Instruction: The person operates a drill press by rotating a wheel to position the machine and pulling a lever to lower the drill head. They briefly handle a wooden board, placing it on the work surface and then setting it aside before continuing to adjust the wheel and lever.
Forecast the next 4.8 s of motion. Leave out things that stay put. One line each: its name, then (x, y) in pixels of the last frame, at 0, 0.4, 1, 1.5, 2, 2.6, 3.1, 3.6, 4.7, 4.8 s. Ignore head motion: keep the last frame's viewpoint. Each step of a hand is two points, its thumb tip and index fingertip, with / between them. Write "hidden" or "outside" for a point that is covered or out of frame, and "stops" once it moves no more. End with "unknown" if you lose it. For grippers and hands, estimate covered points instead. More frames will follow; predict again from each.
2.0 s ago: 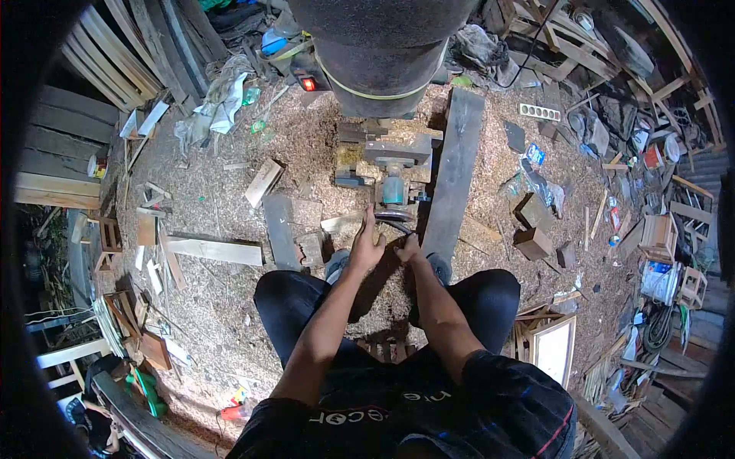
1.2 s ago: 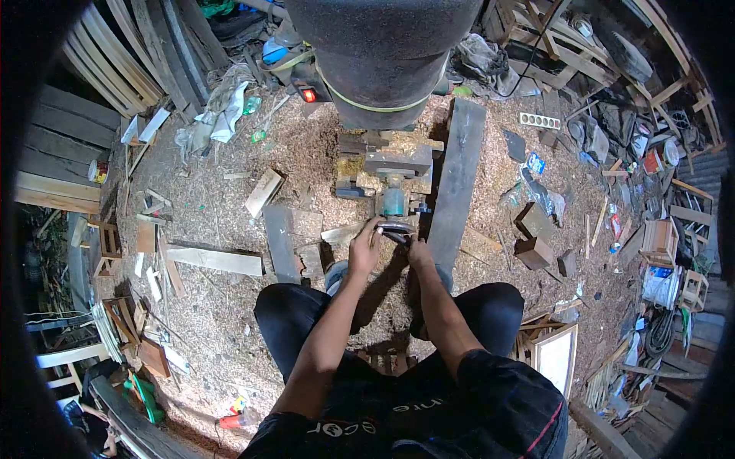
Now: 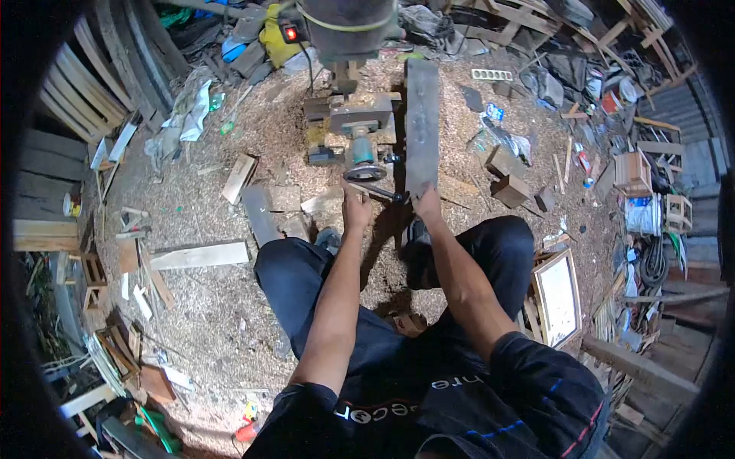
long grey wooden board: (421, 138) (421, 158) (448, 156) (454, 147) (453, 152) (446, 126) stops
grey drill press motor head: (348, 21) (348, 21) (348, 21) (348, 21) (348, 21) (348, 21) (348, 21) (348, 21) outside outside
left hand: (367, 194)/(342, 178) (400, 218)/(390, 215) (446, 208)/(439, 208) (435, 204)/(429, 205) (407, 213)/(404, 214) (360, 193)/(357, 185) (329, 133)/(320, 118) outside outside outside
right hand: (414, 194)/(425, 185) (422, 216)/(433, 211) (457, 206)/(465, 215) (471, 192)/(476, 195) (452, 196)/(461, 193) (406, 140)/(408, 135) (395, 96)/(393, 95) outside outside outside

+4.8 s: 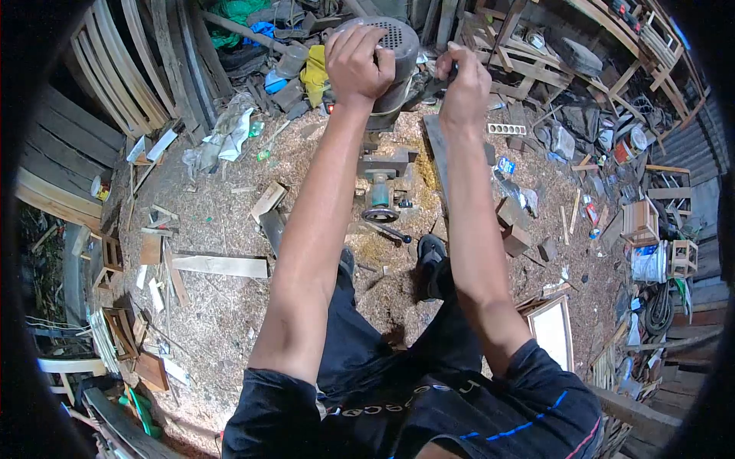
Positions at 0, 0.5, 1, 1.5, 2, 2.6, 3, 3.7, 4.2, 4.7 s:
long drill press feed lever: (439, 83) (432, 94) (427, 27) outside outside outside outside outside (422, 3) (437, 67)
grey drill press motor head: (386, 60) (388, 58) (388, 51) (378, 55) (378, 55) (378, 55) (378, 55) (378, 55) (391, 45) (392, 56)
left hand: (378, 47)/(385, 33) (379, 45)/(386, 31) (382, 28)/(386, 11) (340, 122)/(323, 104) (387, 217)/(382, 202) (379, 213)/(381, 205) (376, 211)/(378, 203) (357, 21)/(348, 9) (377, 7)/outside (380, 24)/(379, 18)
right hand: (455, 47)/(443, 67) (455, 73)/(447, 96) outside (430, 82)/(431, 76) (401, 236)/(409, 233) (395, 235)/(404, 236) (394, 234)/(403, 234) (444, 10)/(452, 10) outside (453, 15)/(440, 36)

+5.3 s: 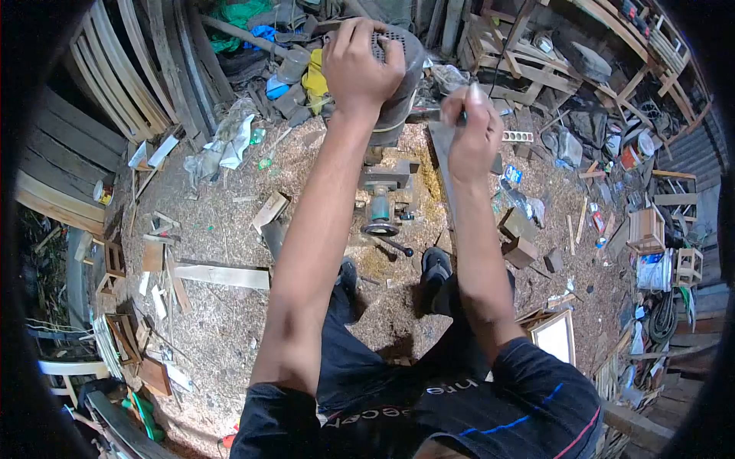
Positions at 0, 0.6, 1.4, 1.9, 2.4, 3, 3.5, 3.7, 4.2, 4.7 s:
long drill press feed lever: (436, 114) outside outside outside outside outside outside (472, 62) (439, 121) (463, 77)
left hand: (380, 37)/(382, 26) (368, 43)/(358, 17) (376, 230)/(378, 218) (376, 229)/(375, 221) (364, 234)/(367, 219) (380, 23)/(379, 10) (379, 38)/(387, 21) (380, 48)/(386, 33) (381, 60)/(390, 48) (379, 42)/(390, 29)
right hand: (471, 88)/(452, 104) (466, 77)/(463, 75) (395, 250)/(405, 251) (386, 249)/(399, 245) (395, 249)/(398, 252) (452, 9)/(451, 12) outside outside/(440, 0) (472, 112)/(452, 134) (463, 6)/(454, 1)

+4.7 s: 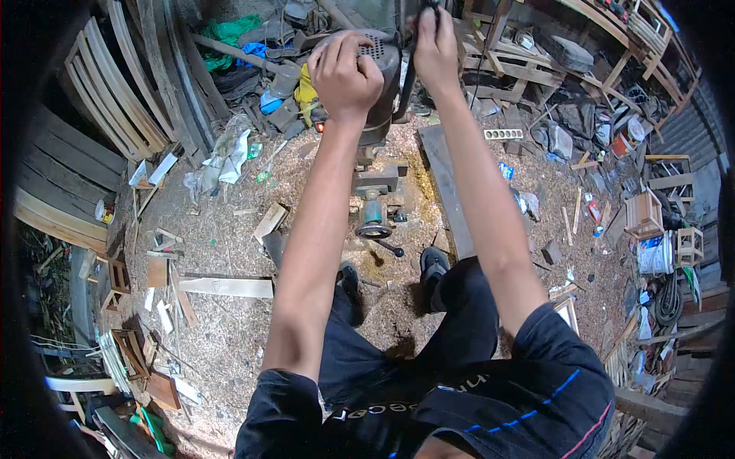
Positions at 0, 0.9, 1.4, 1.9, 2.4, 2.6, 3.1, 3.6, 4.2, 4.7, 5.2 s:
short lever with black ball knob: (388, 246) (388, 246) (388, 246) (375, 239) (367, 241) (370, 247) stops
long drill press feed lever: (410, 75) (404, 31) hidden hidden hidden hidden (405, 8) (406, 24) (412, 87) (397, 116) (406, 67)
left hand: (357, 54)/(366, 42) (347, 56)/(346, 40) (369, 234)/(364, 219) (364, 230)/(364, 223) (358, 231)/(359, 223) (352, 222)/(353, 217) (339, 44)/(335, 33) (353, 26)/(351, 24) (355, 49)/(356, 43) (356, 58)/(357, 50) (356, 37)/(355, 31)
right hand: (429, 14)/(423, 10) (391, 45)/(400, 20) (393, 246)/(399, 247) (375, 254)/(389, 246) (367, 252)/(379, 248) (380, 237)/(388, 235) (416, 43)/(421, 52) outside (432, 27)/(419, 42) (439, 98)/(428, 121) (431, 5)/outside

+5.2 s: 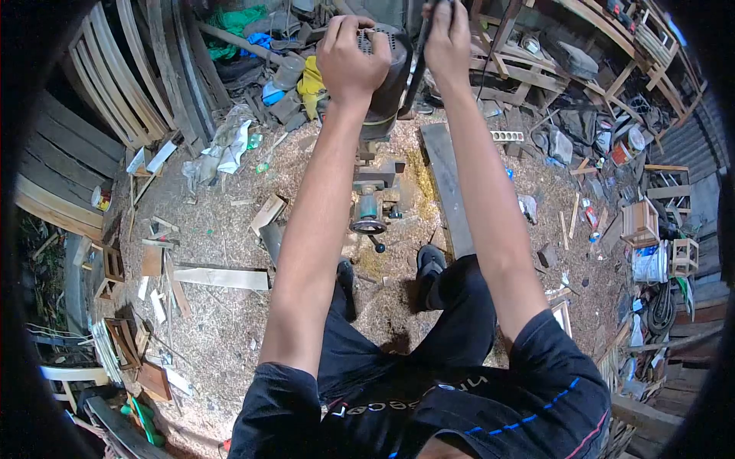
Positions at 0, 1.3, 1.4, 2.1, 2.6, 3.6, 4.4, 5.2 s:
long drill press feed lever: (418, 63) hidden hidden hidden hidden (419, 17) (418, 67) (402, 102)
left hand: (371, 30)/(369, 24) (375, 249)/(365, 215) (374, 249)/(365, 215) (369, 248)/(365, 216) (359, 249)/(365, 216) (356, 36)/(348, 24) (366, 41)/(367, 31) (371, 51)/(366, 40)
right hand: (446, 3)/outside (392, 214)/(395, 210) (389, 214)/(393, 210) (388, 214)/(392, 207) (386, 213)/(391, 207) (427, 23)/(439, 21) outside/(431, 4) (453, 59)/(433, 73)

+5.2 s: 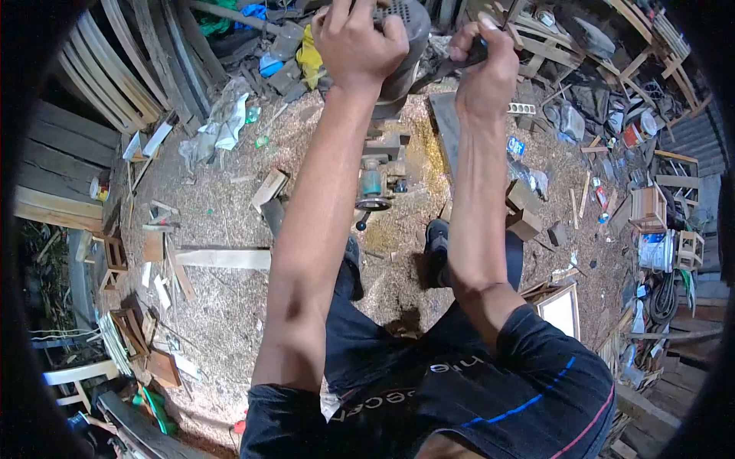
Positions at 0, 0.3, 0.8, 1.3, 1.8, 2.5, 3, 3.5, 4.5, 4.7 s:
long drill press feed lever: (442, 70) (463, 61) (451, 26) (458, 60) (458, 60) (458, 60) (458, 60) (458, 60) outside (436, 20)
grey drill press motor head: (390, 44) (396, 35) (390, 33) (377, 72) (377, 72) (377, 72) (377, 72) (377, 72) (394, 30) (391, 34)
left hand: (385, 9)/outside (386, 1)/outside outside (358, 199)/(350, 192) (364, 230)/(359, 225) (349, 230)/(343, 227) (339, 215)/(328, 198) (337, 128)/(319, 107) (395, 1)/outside (393, 5)/outside
right hand: (487, 24)/(462, 38) (493, 19)/(461, 24) outside (389, 212)/(388, 190) (378, 226)/(380, 191) (373, 227)/(378, 192) (387, 222)/(397, 180) (433, 109)/(443, 82) outside outside

